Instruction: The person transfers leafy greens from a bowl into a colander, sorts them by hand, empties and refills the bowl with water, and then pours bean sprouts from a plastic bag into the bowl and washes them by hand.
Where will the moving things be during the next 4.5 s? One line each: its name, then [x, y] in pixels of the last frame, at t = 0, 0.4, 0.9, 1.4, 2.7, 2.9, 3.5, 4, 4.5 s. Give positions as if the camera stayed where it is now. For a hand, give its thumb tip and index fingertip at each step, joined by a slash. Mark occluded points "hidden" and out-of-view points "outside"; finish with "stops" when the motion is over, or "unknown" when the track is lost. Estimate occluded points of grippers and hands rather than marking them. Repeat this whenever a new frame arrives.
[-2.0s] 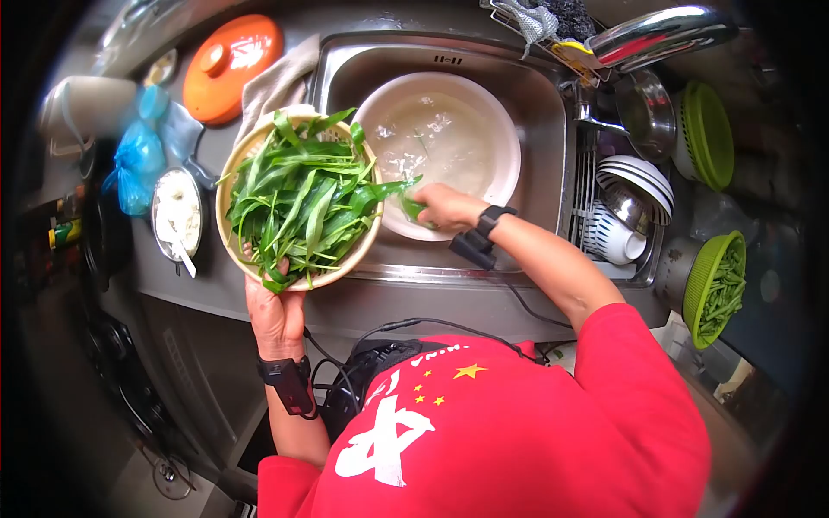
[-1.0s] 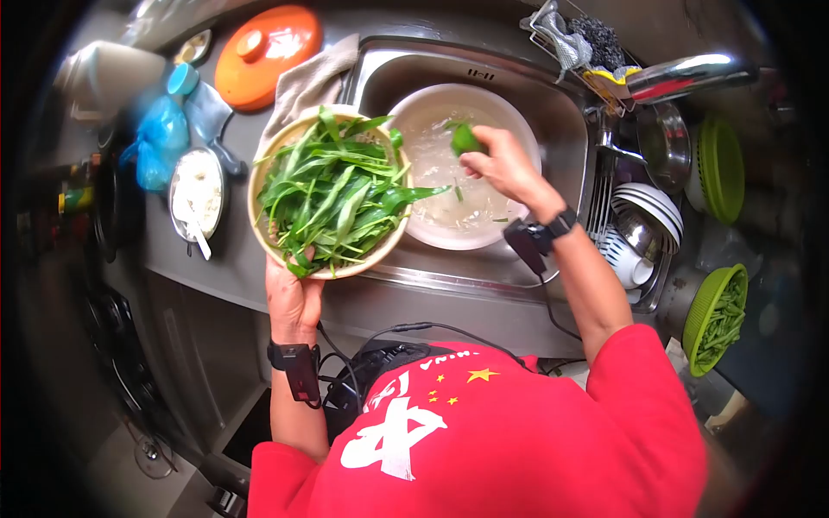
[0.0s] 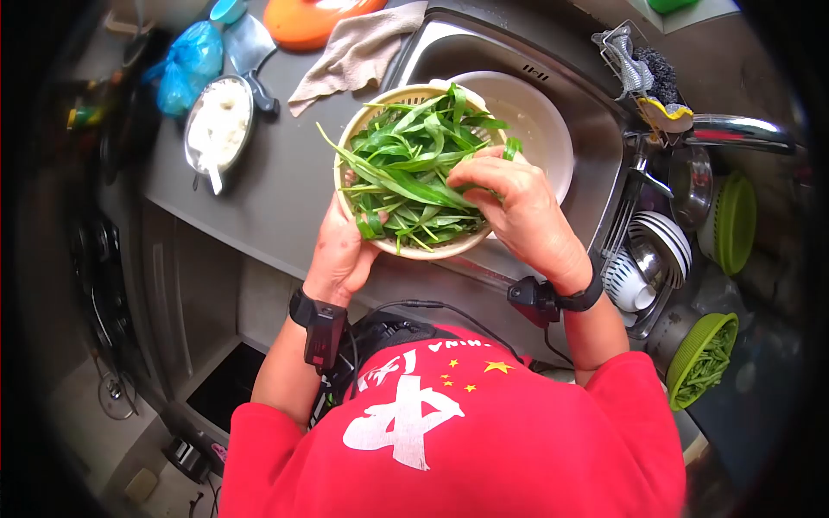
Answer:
cream plastic colander: [420, 171] [435, 179] [434, 180] [429, 176] [441, 178] [441, 177] [438, 179] [447, 181] [446, 178]
pile of leafy greens: [417, 170] [431, 177] [434, 179] [430, 174] [446, 174] [444, 175] [440, 178] [448, 172] [450, 178]
left hand: [389, 211]/[371, 170] [400, 219]/[383, 171] [398, 220]/[382, 175] [396, 217]/[381, 173] [401, 222]/[387, 172] [401, 222]/[388, 171] [399, 220]/[384, 173] [404, 220]/[395, 181] [407, 216]/[401, 179]
right hand: [477, 188]/[461, 174] [476, 157]/[470, 143] [502, 156]/[491, 151] [500, 206]/[487, 185] [557, 158]/[542, 134] [585, 175]/[563, 146] [530, 183]/[515, 164] [456, 234]/[440, 203] [512, 190]/[514, 177]

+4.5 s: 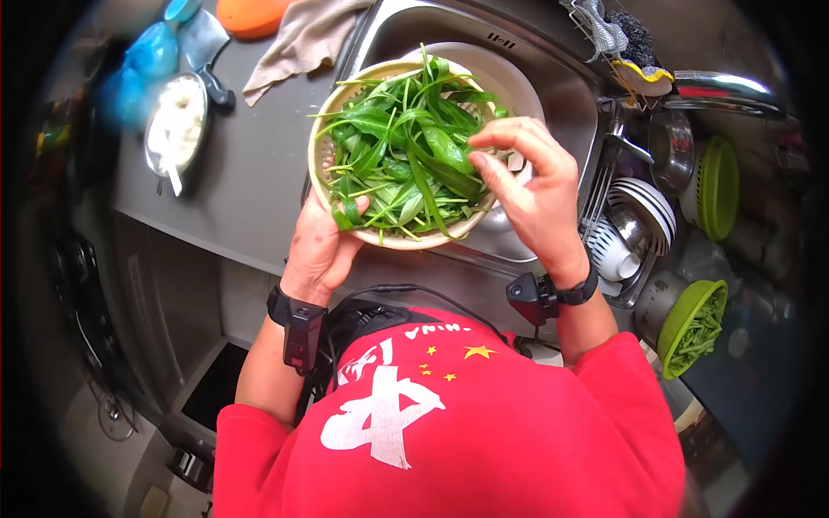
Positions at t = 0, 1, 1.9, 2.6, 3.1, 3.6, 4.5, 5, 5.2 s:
cream plastic colander: [405, 153] [401, 160] [444, 197] [440, 218] [403, 206] [401, 200] [419, 206] [420, 207] [395, 184]
pile of leafy greens: [408, 152] [398, 156] [448, 196] [444, 217] [407, 202] [405, 197] [423, 205] [423, 207] [400, 182]
long green leaf: hidden [443, 211] [582, 401] hidden hidden hidden hidden hidden hidden
curved green leaf sprig: hidden hidden hidden hidden [483, 220] [500, 234] [521, 314] hidden hidden
left hand: [366, 196]/[359, 159] [363, 205]/[348, 157] [388, 233]/[396, 184] [383, 259]/[391, 198] [353, 249]/[353, 190] [351, 242]/[350, 186] [358, 242]/[369, 196] [362, 242]/[371, 190] [345, 233]/[341, 184]
right hand: [476, 159]/[477, 145] [485, 292]/[477, 279] [598, 431]/[594, 423] [537, 321]/[541, 313] [499, 242]/[493, 236] [527, 251]/[518, 245] [533, 341]/[535, 331] [544, 362]/[549, 354] [538, 327]/[536, 321]

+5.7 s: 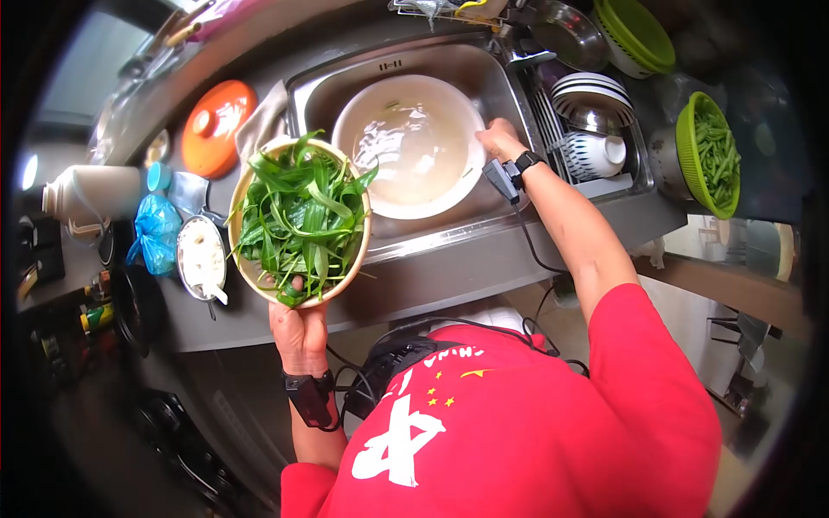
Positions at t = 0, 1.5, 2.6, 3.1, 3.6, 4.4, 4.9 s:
cream plastic colander: [301, 221] [315, 233] [312, 226] [312, 218] stops
pile of leafy greens: [302, 219] [316, 229] [314, 223] [314, 214] [311, 210] stops
large pale pink bowl: [409, 146] [407, 148] [436, 128] [417, 110] [408, 92] [417, 143] [388, 156]
left hand: [297, 279]/[280, 257] [315, 290]/[294, 270] [309, 283]/[289, 260] [305, 275]/[287, 252] [302, 270]/[285, 247] stops
right hand: [474, 135]/[487, 131] [448, 95]/[453, 84] [471, 103]/[465, 88] [474, 104]/[463, 92] [475, 93]/[466, 86] [478, 137]/[484, 131] [530, 68]/[538, 44]

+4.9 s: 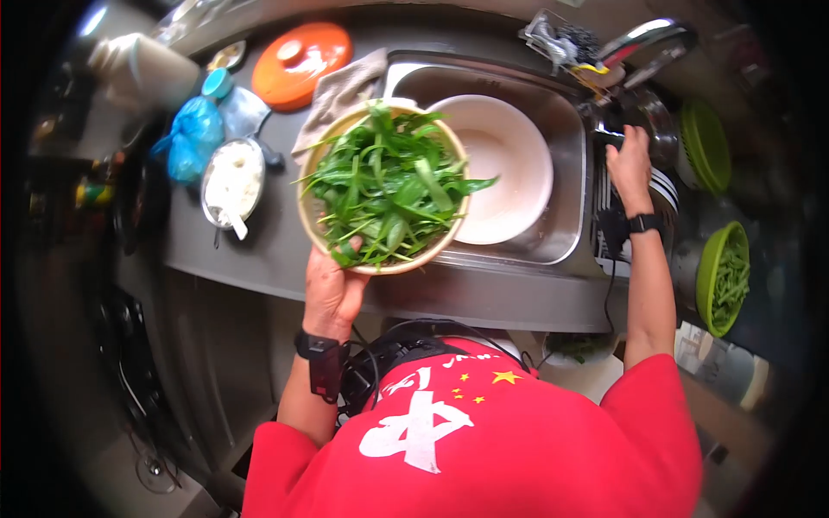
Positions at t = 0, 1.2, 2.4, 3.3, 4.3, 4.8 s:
cream plastic colander: [383, 188] [415, 199] [427, 208] [441, 211] [467, 211] [496, 224]
pile of leafy greens: [386, 185] [418, 193] [423, 208] [440, 215] [469, 211] [497, 226]
left hand: [359, 239]/[340, 206] [383, 241]/[367, 204] [399, 249]/[380, 204] [411, 252]/[402, 209] [429, 249]/[422, 208] [448, 237]/[450, 213]
right hand: [612, 145]/[627, 127] [414, 273]/[398, 243] [460, 225]/[454, 217] [505, 227]/[497, 212] [511, 292]/[510, 267] [529, 290]/[530, 278]

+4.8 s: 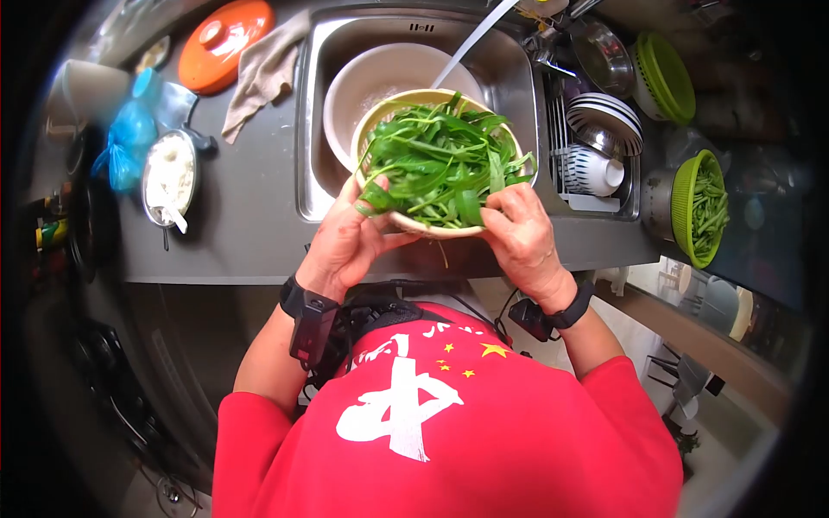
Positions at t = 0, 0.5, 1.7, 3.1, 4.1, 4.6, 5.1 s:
cream plastic colander: [438, 163] [498, 160] [555, 194] [654, 119] [614, 49] stops
pile of leafy greens: [439, 164] [501, 160] [563, 195] [662, 116] [621, 46] stops
left hand: [383, 183]/[386, 160] [385, 206]/[383, 166] [382, 208]/[385, 180] [345, 199]/[351, 174] [343, 198]/[349, 171] [271, 213]/[277, 188] [128, 286]/[127, 276]
right hand: [487, 231]/[485, 217] [532, 232]/[533, 223] [553, 251]/[554, 252] [642, 194]/[652, 191] [609, 88]/[612, 77] [598, 88]/[599, 80] [521, 80]/[523, 85]

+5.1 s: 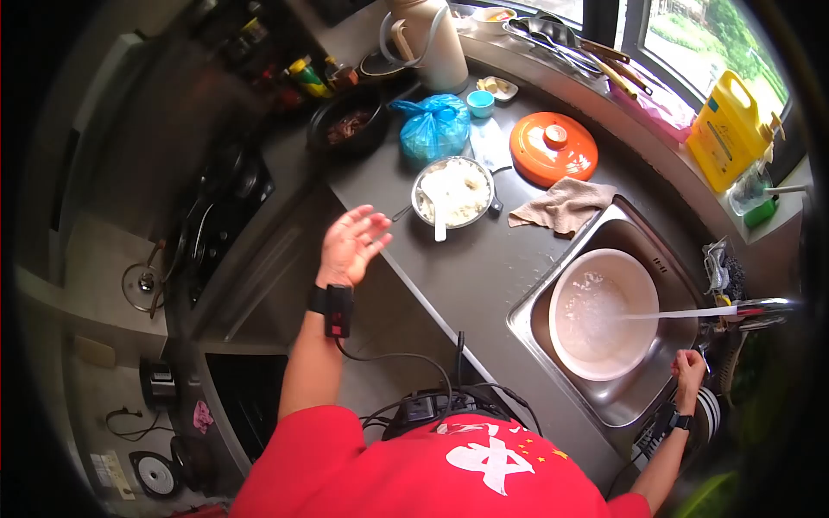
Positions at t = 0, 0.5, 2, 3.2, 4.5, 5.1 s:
blue plastic bag of bean sprouts: [434, 128] [434, 128] [432, 123] [535, 342] [524, 341] [529, 359]
left hand: [368, 217]/[370, 209] [361, 163]/[368, 161] [417, 104]/[417, 103] [514, 327]/[526, 324] [475, 254]/[473, 228] [507, 361]/[537, 338]
right hand: [681, 350]/[678, 355] [654, 379]/[646, 376] [578, 461]/[580, 456] [577, 354]/[580, 344] [544, 374]/[538, 371] [550, 379]/[556, 370]

